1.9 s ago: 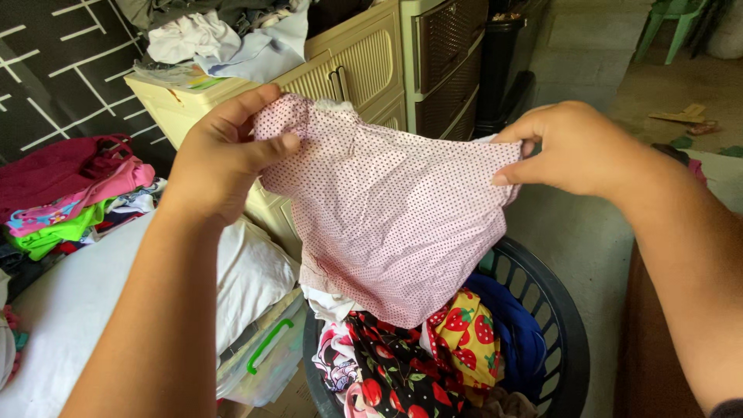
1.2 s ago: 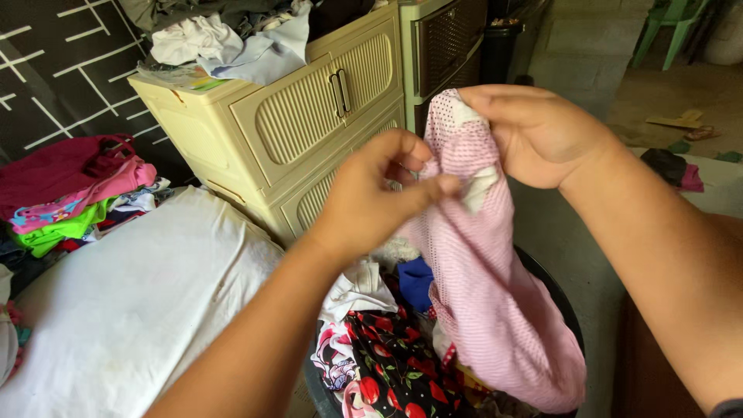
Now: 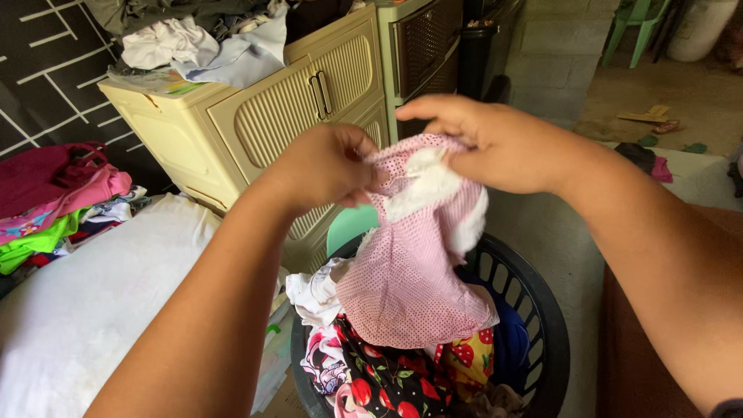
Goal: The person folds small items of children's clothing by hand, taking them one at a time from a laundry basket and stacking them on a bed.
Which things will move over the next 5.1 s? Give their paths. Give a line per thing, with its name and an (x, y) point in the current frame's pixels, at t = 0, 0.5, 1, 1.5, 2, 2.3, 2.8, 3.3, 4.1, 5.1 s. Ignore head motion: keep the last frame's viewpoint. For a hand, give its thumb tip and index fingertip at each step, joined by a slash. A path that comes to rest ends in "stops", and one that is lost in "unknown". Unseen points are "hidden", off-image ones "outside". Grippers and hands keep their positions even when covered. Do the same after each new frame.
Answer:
pink polka-dot shirt: (412, 250) (457, 189) (430, 228) (459, 216) (317, 201) (91, 185) (104, 258) (85, 285) (66, 272) (85, 271)
left hand: (377, 176)/(372, 166) (394, 278)/(374, 245) (293, 213)/(320, 208) (293, 214)/(291, 197) (73, 265)/(60, 261) outside outside outside outside outside
right hand: (444, 170)/(407, 116) (490, 44)/(489, 23) (545, 192)/(550, 115) (563, 147)/(571, 92) (432, 82)/(442, 38) (271, 59)/(263, 48) (298, 227)/(271, 220) (116, 237)/(94, 230) (55, 206)/(66, 199) (161, 254)/(161, 242)

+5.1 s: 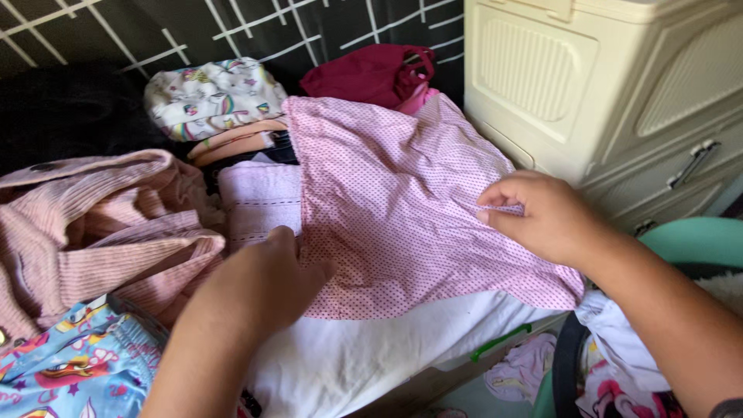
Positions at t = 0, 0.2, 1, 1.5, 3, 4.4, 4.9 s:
pink polka-dot shirt: (406, 209) (403, 207) (407, 218) (410, 225) (426, 233) (440, 234) (457, 231)
left hand: (322, 259)/(283, 255) (305, 272)/(290, 253) (285, 333)/(293, 305) (278, 276)/(282, 265) (358, 181)/(364, 156) (380, 186)/(387, 176) (380, 213)/(352, 183)
right hand: (480, 216)/(480, 199) (525, 234)/(546, 197) (583, 267)/(572, 227) (615, 215)/(579, 197) (498, 159)/(487, 134) (554, 179)/(548, 190) (585, 188)/(583, 183)

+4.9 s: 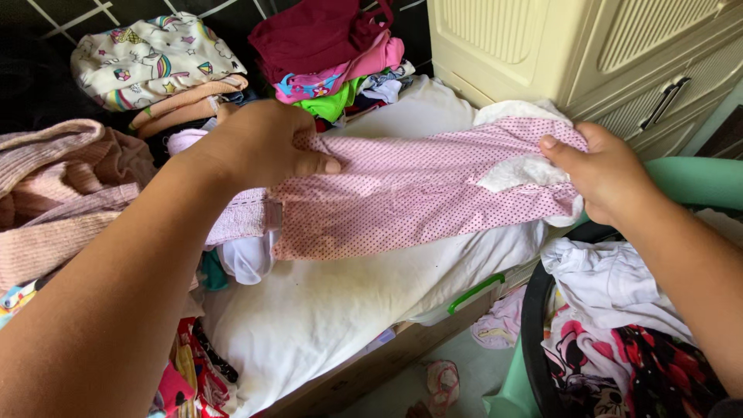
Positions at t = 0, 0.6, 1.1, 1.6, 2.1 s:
pink polka-dot shirt: (418, 192) (449, 188) (378, 160) (337, 187) (392, 172)
left hand: (333, 175)/(305, 146) (348, 168)/(317, 162) (266, 119)/(209, 101) (233, 145)/(169, 120) (313, 46)/(320, 55)
right hand: (545, 141)/(545, 137) (566, 150)/(567, 153) (523, 131)/(530, 134) (348, 168)/(340, 149) (428, 98)/(395, 103)

